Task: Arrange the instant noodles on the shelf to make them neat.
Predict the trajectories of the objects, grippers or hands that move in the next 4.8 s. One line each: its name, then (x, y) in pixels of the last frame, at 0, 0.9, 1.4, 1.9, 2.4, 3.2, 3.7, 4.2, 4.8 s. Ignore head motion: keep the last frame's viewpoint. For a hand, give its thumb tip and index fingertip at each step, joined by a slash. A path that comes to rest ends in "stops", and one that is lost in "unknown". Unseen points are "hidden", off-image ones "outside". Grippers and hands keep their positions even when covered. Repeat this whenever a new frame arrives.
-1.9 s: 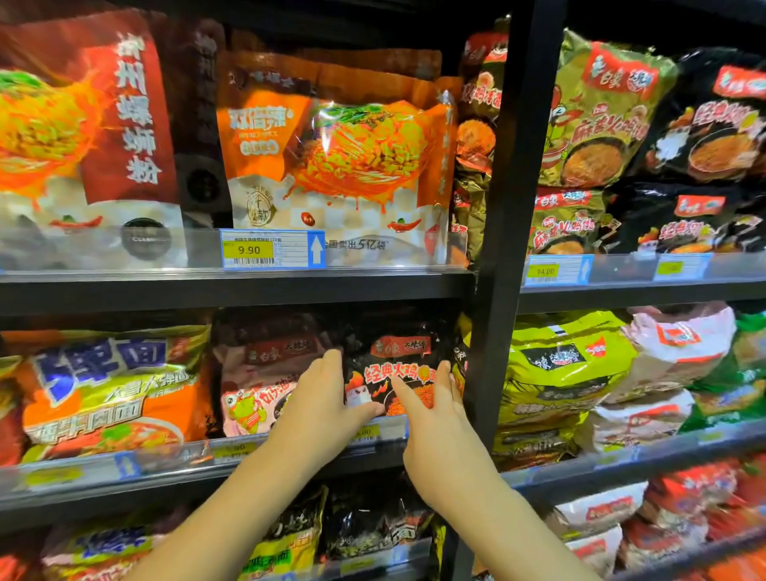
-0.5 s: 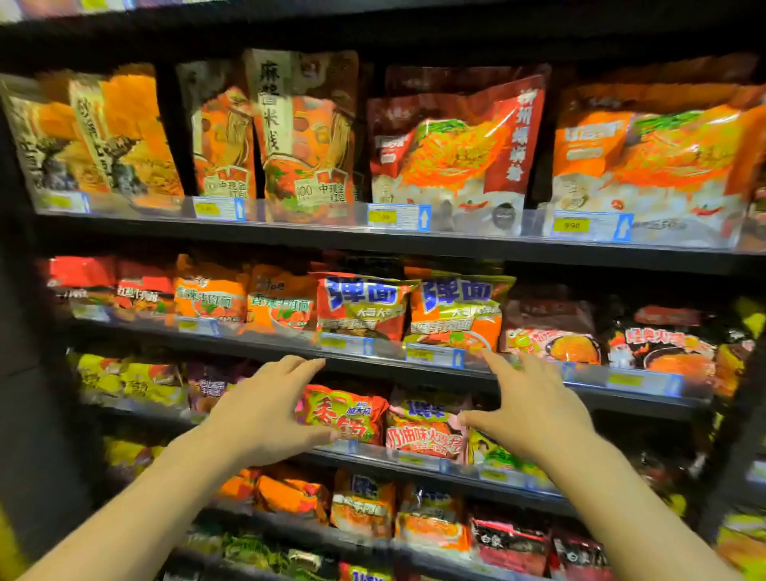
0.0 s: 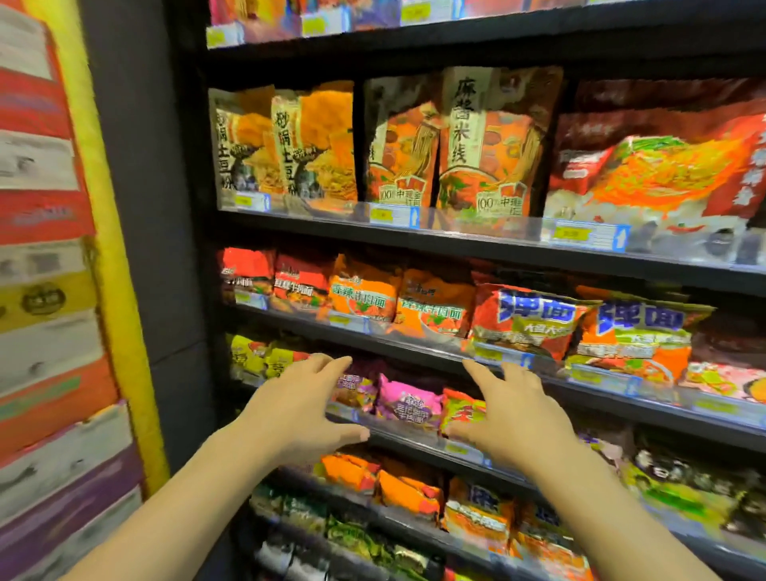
orange spicy beef noodle packet: (433, 308) (433, 308) (430, 303) (435, 304) (429, 291) (425, 305) stops
red braised beef noodle packet: (247, 273) (247, 273) (247, 273) (247, 273) (247, 273) (241, 265) (239, 263) (226, 261) hidden
left hand: (373, 422)/(357, 341) (349, 316)/(351, 277) (350, 321)/(363, 290) (359, 322)/(365, 294) (338, 308)/(350, 273) (234, 288)/(249, 262) (242, 292)/(250, 269) (314, 296)/(321, 264) (471, 352)/(485, 319)
right hand: (433, 416)/(461, 347) (382, 326)/(406, 291) (415, 317)/(419, 292) (417, 311)/(424, 300) (388, 302)/(394, 271) (287, 295)/(284, 263) (291, 293)/(289, 266) (323, 286)/(334, 258) (524, 343)/(549, 308)

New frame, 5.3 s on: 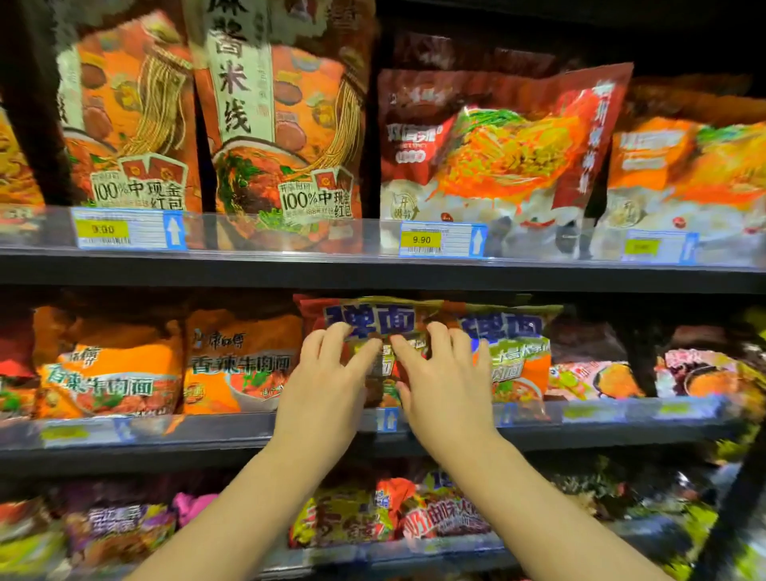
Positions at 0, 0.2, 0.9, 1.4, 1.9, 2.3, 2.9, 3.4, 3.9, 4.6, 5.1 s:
black instant noodle packet: (700, 365) (700, 365) (700, 365) (700, 365) (700, 365) (700, 365) (700, 365) (700, 365) (700, 365) (668, 340) (661, 336)
pink instant noodle packet: (592, 365) (592, 365) (592, 365) (592, 365) (592, 365) (592, 365) (570, 350) (563, 338) (562, 344) stops
orange and green noodle packet with blue lettering: (505, 353) (505, 353) (505, 353) (491, 350) (478, 354) (499, 355) (490, 354) stops
red and green noodle packet with blue lettering: (371, 341) (370, 342) (367, 346) (351, 362) stops
left hand: (349, 411)/(365, 354) (355, 411)/(363, 357) (402, 418)/(413, 357) (483, 386)/(486, 317) (481, 377)/(474, 319) (480, 398)/(480, 330) (601, 392)/(588, 372) (597, 376)/(576, 371) (699, 391)/(674, 338) (677, 371)/(646, 358) (668, 368)/(641, 363)
right hand: (407, 414)/(403, 353) (405, 405)/(403, 353) (449, 401)/(460, 337) (511, 382)/(515, 318) (514, 379)/(499, 327) (545, 378)/(534, 321) (594, 404)/(573, 370) (595, 413)/(563, 362) (701, 408)/(670, 369) (684, 389)/(648, 364) (669, 372)/(647, 363)

